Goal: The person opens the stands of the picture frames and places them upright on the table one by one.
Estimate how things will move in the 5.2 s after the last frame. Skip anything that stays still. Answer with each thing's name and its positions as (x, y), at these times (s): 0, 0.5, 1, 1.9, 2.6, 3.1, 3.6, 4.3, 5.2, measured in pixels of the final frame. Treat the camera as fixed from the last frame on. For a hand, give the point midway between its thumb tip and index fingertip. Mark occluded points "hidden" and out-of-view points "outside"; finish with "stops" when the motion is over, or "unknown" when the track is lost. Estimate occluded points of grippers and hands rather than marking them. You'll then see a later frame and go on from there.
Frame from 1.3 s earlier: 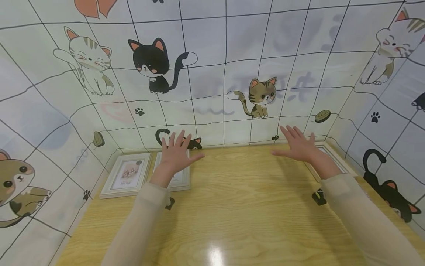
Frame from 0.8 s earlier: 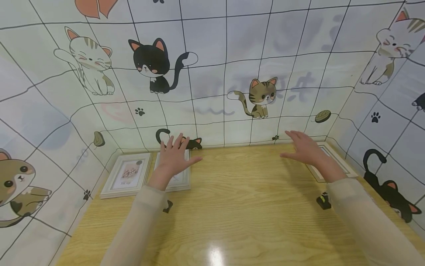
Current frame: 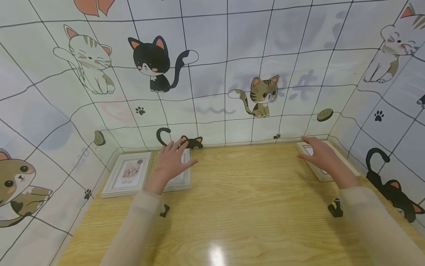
light wooden picture frame: (327, 160) (327, 160) (327, 160) (327, 160) (325, 158) (326, 158) (325, 158) (323, 149) (310, 144)
right hand: (302, 147) (311, 153) (315, 160) (319, 166) (318, 167) (318, 168) (319, 168) (320, 159) (313, 154)

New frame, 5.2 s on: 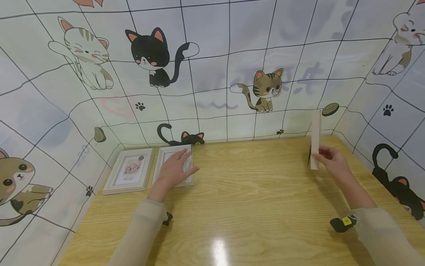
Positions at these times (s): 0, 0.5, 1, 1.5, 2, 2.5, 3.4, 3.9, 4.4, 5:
light wooden picture frame: (315, 140) (304, 141) (283, 143) (264, 144) (256, 145) (254, 148) (258, 149) stops
left hand: (197, 160) (202, 160) (212, 159) (230, 163) (245, 165) (253, 164) (258, 164) stops
right hand: (317, 151) (308, 156) (287, 160) (268, 162) (260, 163) (260, 168) (261, 164) stops

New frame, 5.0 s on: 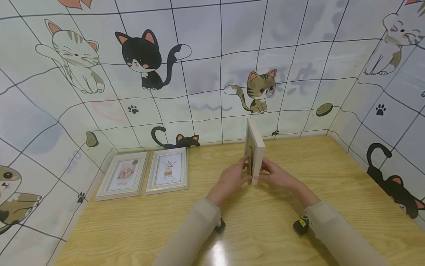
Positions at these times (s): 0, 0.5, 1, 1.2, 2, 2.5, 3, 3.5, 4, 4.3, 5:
left hand: (252, 166) (252, 166) (251, 166) (250, 166) (246, 167) (243, 166) (239, 164) (239, 164) (236, 166) (232, 167) (231, 168)

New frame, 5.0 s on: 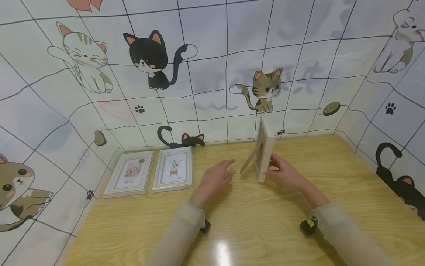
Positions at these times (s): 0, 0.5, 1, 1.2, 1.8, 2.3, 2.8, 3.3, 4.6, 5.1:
light wooden picture frame: (265, 149) (278, 144) (297, 140) (304, 139) (317, 138) (321, 139) (321, 140) (322, 141) stops
left hand: (236, 167) (234, 168) (234, 168) (234, 168) (233, 168) (233, 168) (233, 168) (233, 169) (229, 169) (219, 166)
right hand: (266, 162) (277, 160) (291, 156) (295, 154) (305, 152) (308, 152) (309, 154) (310, 155) (310, 159) (310, 159)

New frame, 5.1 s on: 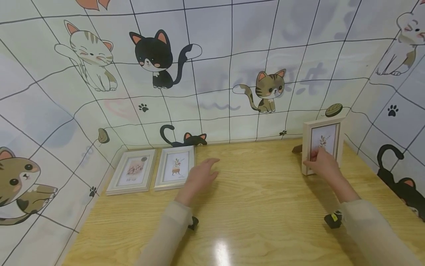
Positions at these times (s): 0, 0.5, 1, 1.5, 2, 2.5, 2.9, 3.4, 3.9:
left hand: (221, 166) (207, 164) (195, 162) (186, 163) (178, 164) (176, 165) (166, 168) (164, 170) (162, 176)
right hand: (312, 160) (315, 160) (315, 162) (308, 165) (302, 167) (296, 168) (294, 169) stops

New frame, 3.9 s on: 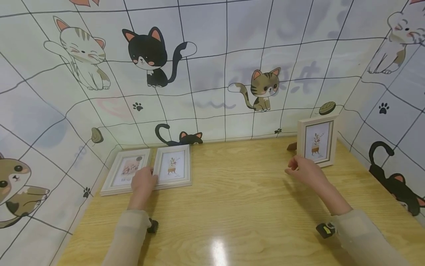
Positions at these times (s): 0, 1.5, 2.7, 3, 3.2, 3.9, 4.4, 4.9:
white picture frame with plant print: (172, 166) (175, 169) (188, 167) (190, 162) (192, 159) (202, 152) (210, 151) (219, 150)
left hand: (157, 176) (157, 174) (172, 171) (176, 169) (178, 166) (195, 164) (209, 165) (217, 168)
right hand: (291, 169) (290, 171) (286, 171) (285, 171) (285, 172) (279, 171) (272, 169) (254, 165)

